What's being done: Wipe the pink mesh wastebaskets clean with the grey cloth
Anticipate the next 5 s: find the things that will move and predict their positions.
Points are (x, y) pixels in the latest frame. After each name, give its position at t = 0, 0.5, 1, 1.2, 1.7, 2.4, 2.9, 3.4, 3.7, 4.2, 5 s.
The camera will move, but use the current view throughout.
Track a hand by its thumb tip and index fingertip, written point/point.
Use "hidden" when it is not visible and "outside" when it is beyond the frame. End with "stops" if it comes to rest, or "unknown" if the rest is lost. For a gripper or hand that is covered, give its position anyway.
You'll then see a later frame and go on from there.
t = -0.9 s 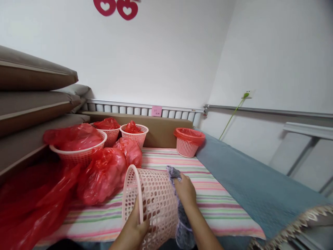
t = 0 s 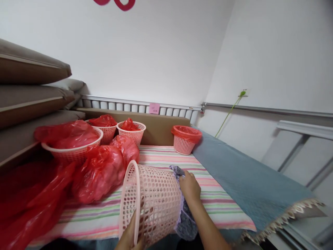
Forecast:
grey cloth: (185, 207) (176, 205) (152, 200) (179, 202) (180, 205) (171, 204) (187, 197) (161, 177) (165, 183) (162, 188) (186, 200)
left hand: (146, 230)/(145, 201) (148, 211)/(137, 189) (146, 219)/(137, 196) (148, 226)/(142, 198) (150, 207)/(141, 183) (151, 226)/(145, 197) (144, 229)/(144, 199) (142, 231)/(144, 204) (141, 229)/(144, 204) (148, 217)/(140, 190) (148, 237)/(145, 206)
right hand: (184, 176)/(184, 172) (169, 176)/(169, 172) (148, 179)/(145, 172) (177, 177)/(176, 172) (177, 178)/(177, 175) (168, 180)/(166, 171) (184, 167)/(183, 167) (168, 156)/(168, 155) (160, 162)/(161, 156) (158, 172)/(159, 174) (184, 181)/(184, 183)

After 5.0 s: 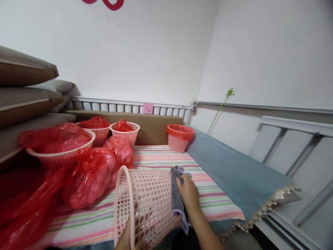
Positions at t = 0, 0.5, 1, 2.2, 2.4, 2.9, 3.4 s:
pink mesh wastebasket: (147, 205) (147, 202) (145, 204) (144, 202) (145, 202) (143, 201) (144, 197)
grey cloth: (178, 196) (148, 206) (168, 197) (153, 204) (175, 195) (168, 197) (144, 202)
left hand: (141, 235)/(138, 206) (139, 237)/(142, 211) (144, 229)/(148, 211) (143, 225)/(144, 201) (145, 240)/(144, 206) (148, 216)/(143, 188) (143, 225)/(144, 207)
right hand: (176, 178)/(177, 179) (148, 181)/(147, 177) (168, 180)/(166, 176) (153, 185)/(150, 181) (176, 179)/(176, 176) (168, 178)/(168, 176) (145, 186)/(141, 183)

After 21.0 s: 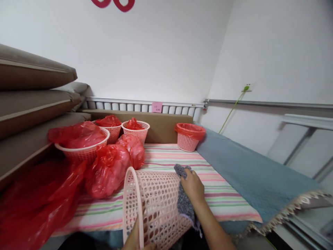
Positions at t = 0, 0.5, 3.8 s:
grey cloth: (185, 197) (158, 207) (186, 201)
left hand: (152, 234)/(145, 200) (149, 228)/(142, 196) unknown
right hand: (184, 176)/(184, 171) (155, 183)/(154, 176) (185, 180)/(186, 174)

